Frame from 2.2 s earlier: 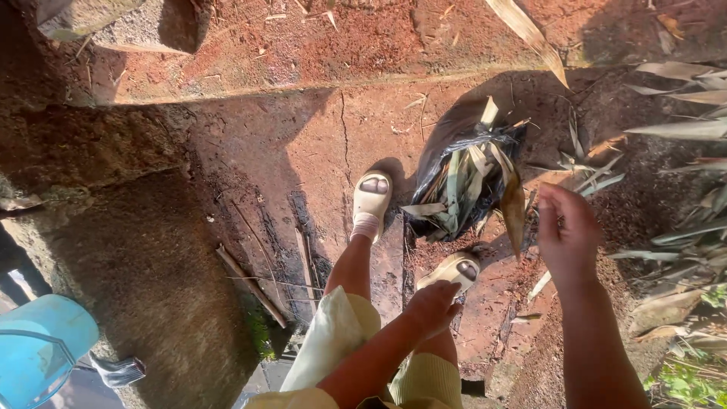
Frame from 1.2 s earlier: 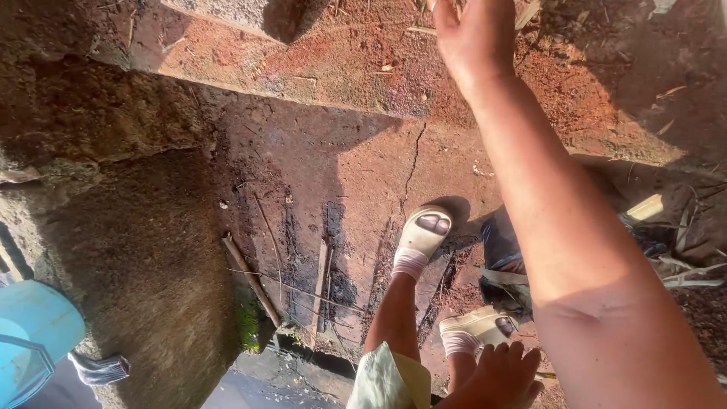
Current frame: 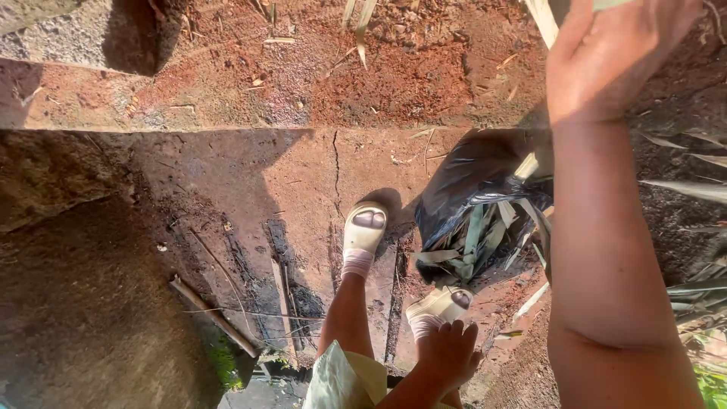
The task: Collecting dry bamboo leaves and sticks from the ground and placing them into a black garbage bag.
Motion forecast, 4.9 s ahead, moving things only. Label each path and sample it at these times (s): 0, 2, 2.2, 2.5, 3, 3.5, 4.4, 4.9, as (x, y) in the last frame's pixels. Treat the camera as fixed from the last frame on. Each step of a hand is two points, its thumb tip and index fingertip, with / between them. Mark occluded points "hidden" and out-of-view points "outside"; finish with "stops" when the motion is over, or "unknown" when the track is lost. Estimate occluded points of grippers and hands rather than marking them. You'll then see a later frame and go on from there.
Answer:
large bunch of bamboo leaves: (699, 227) hidden hidden (681, 253) (564, 188) (543, 189) (539, 206) (539, 206)
left hand: (479, 353)/(467, 332) (440, 336)/(438, 312) (442, 332)/(441, 308) (443, 333)/(446, 308) (444, 336)/(443, 312) (438, 340)/(440, 315) (439, 336)/(437, 311) (445, 332)/(447, 320)

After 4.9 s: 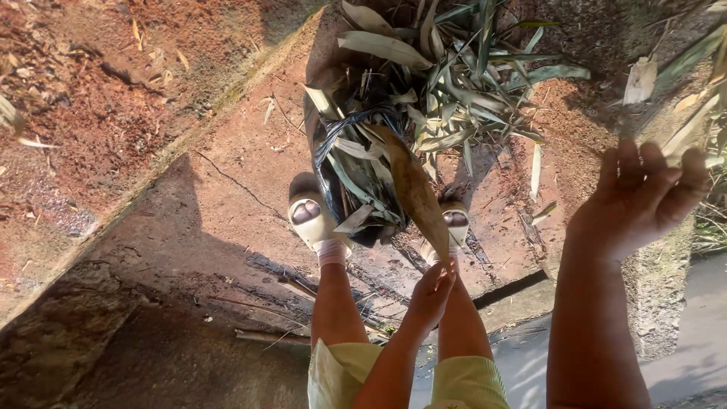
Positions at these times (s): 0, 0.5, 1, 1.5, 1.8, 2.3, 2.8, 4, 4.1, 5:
long brown bamboo leaf: (416, 191) (416, 191) (416, 191) (416, 191) (416, 191) (416, 191) (416, 191) (387, 191) (386, 182) (391, 159)
bunch of thin twigs: hidden (442, 275) (409, 263) (429, 241) (433, 237) (434, 241) (423, 240) hidden hidden hidden
left hand: (452, 278)/(456, 260) (443, 285)/(439, 253) (423, 275)/(430, 275) (437, 274)/(442, 271) (441, 265)/(446, 263) (441, 263)/(445, 262) (440, 264)/(446, 263) (407, 245)/(388, 219) (407, 238)/(394, 218) (394, 240)/(375, 222)
right hand: (672, 170)/(692, 153) (466, 282)/(456, 255) (504, 196)/(507, 188) (524, 161)/(528, 157) (545, 192)/(546, 192) (462, 179)/(465, 176) (440, 153)/(442, 153) (396, 242)/(394, 216) (393, 239)/(394, 222) (379, 197)/(396, 184)

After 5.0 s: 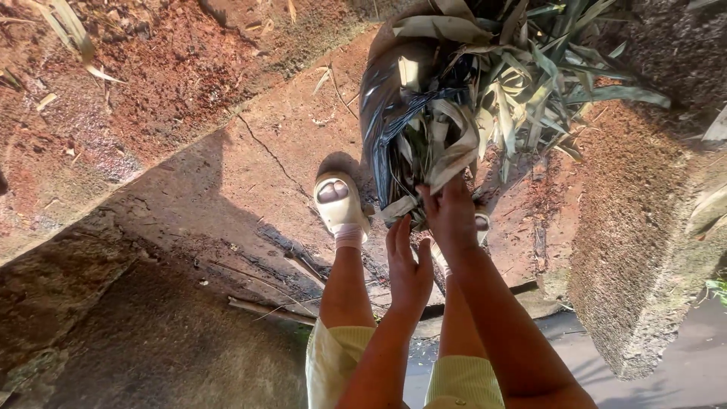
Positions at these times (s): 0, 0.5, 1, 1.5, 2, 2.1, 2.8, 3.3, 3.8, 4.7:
black garbage bag: (411, 142) (411, 142) (411, 142) (411, 142) (411, 142) (411, 142) (411, 142) (411, 142) (406, 145) (401, 118)
large bunch of bamboo leaves: (532, 80) (532, 80) (546, 51) (551, 43) (525, 33) (522, 33) (687, 116) (470, 134) (468, 144) (468, 114)
long brown bamboo leaf: (457, 148) (541, 105) (545, 123) (545, 123) (545, 123) (545, 123) (545, 123) hidden hidden hidden
left hand: (427, 242)/(410, 217) (429, 243)/(413, 222) (428, 245)/(414, 223) (434, 245)/(420, 222) (429, 244)/(416, 222) (430, 243)/(417, 222) (427, 242)/(416, 221) (428, 247)/(411, 228) (403, 188)/(382, 176) (416, 193)/(415, 195)
right hand: (419, 188)/(442, 177) (578, 123)/(639, 72) (568, 6)/outside (515, 68)/(528, 40) (493, 56)/outside (487, 65)/(554, 9) (720, 55)/outside (442, 187)/(462, 148) (443, 199)/(464, 187) (437, 140)/(456, 108)

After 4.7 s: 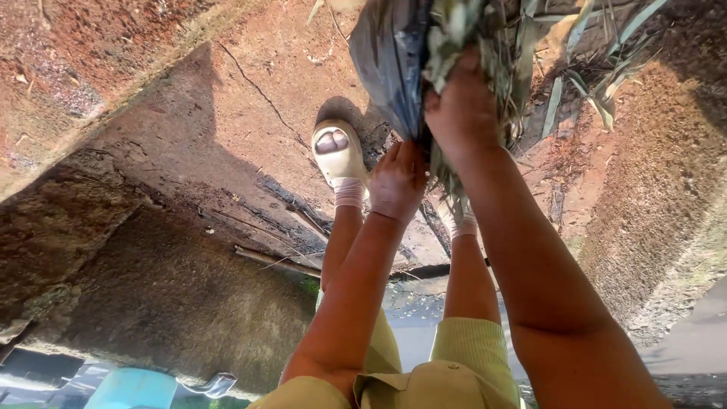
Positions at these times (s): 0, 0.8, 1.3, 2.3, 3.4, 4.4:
black garbage bag: (403, 68) (441, 84) (456, 87) (416, 93) (448, 99) (448, 99)
large bunch of bamboo leaves: (477, 68) (430, 79) (425, 67) (379, 120) (444, 136) (444, 136)
long brown bamboo leaf: hidden (328, 30) (330, 74) (332, 145) (313, 52) (313, 52)
left hand: (416, 156)/(415, 158) (380, 147)/(379, 138) (398, 138)/(396, 142) (384, 152)/(381, 158) (453, 290)/(455, 275) (455, 295)/(452, 277)
right hand: (442, 97)/(467, 57) (410, 153)/(427, 109) (412, 92)/(416, 98) (423, 146)/(417, 133) (480, 152)/(482, 152) (481, 114)/(504, 115)

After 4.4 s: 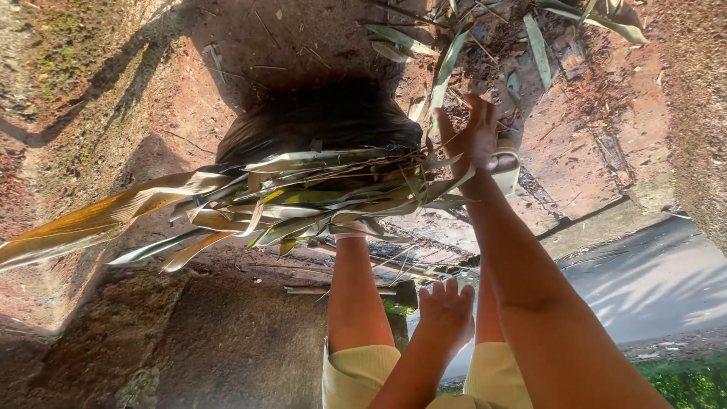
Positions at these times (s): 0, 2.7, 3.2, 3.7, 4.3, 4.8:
small bunch of bamboo leaves: (488, 40) (437, 28) (350, 33) (399, 62) (444, 89) (573, 34)
left hand: (466, 315)/(463, 293) (483, 308)/(475, 288) (486, 308)/(478, 287) (485, 308)/(477, 288) (486, 303)/(479, 280) (480, 302)/(473, 275)
right hand: (436, 108)/(467, 96) (436, 19)/(440, 19) (376, 19)/(384, 21) outside (444, 95)/(427, 83) (564, 47)/(588, 18)

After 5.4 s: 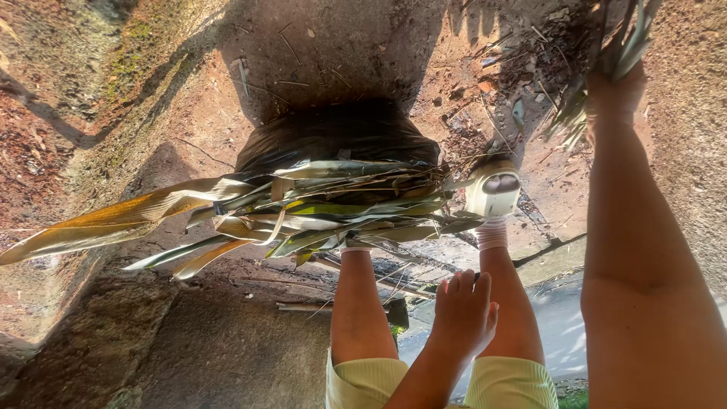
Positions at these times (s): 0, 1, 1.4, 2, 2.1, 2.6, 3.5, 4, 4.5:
black garbage bag: (338, 153) (338, 153) (338, 153) (338, 153) (338, 153) (303, 236) (314, 209) (406, 188) (535, 116)
large bunch of bamboo leaves: (335, 207) (335, 207) (335, 207) (335, 207) (335, 207) (319, 235) (293, 198) (382, 136) (515, 62)
small bunch of bamboo leaves: (608, 62) (488, 128) (593, 78) (547, 149) (464, 235) (334, 228) (317, 193) hidden hidden
long brown bamboo leaf: (108, 222) (108, 222) (108, 222) (108, 222) (108, 222) (151, 249) (174, 187) (229, 129) (377, 58)
left hand: (492, 305)/(484, 280) (496, 303)/(487, 273) (494, 303)/(486, 274) (464, 301)/(453, 284) (465, 305)/(455, 289) (348, 286)/(342, 266) (314, 243)/(325, 230) (394, 385)/(395, 377) (361, 272)/(357, 261)
right hand: (593, 73)/(600, 50) (484, 159)/(487, 124) (561, 88)/(583, 63) (526, 175)/(537, 156) (446, 237)/(452, 201) (356, 255)/(301, 210) (364, 210)/(308, 183) (448, 221)/(411, 165) (564, 168)/(568, 99)

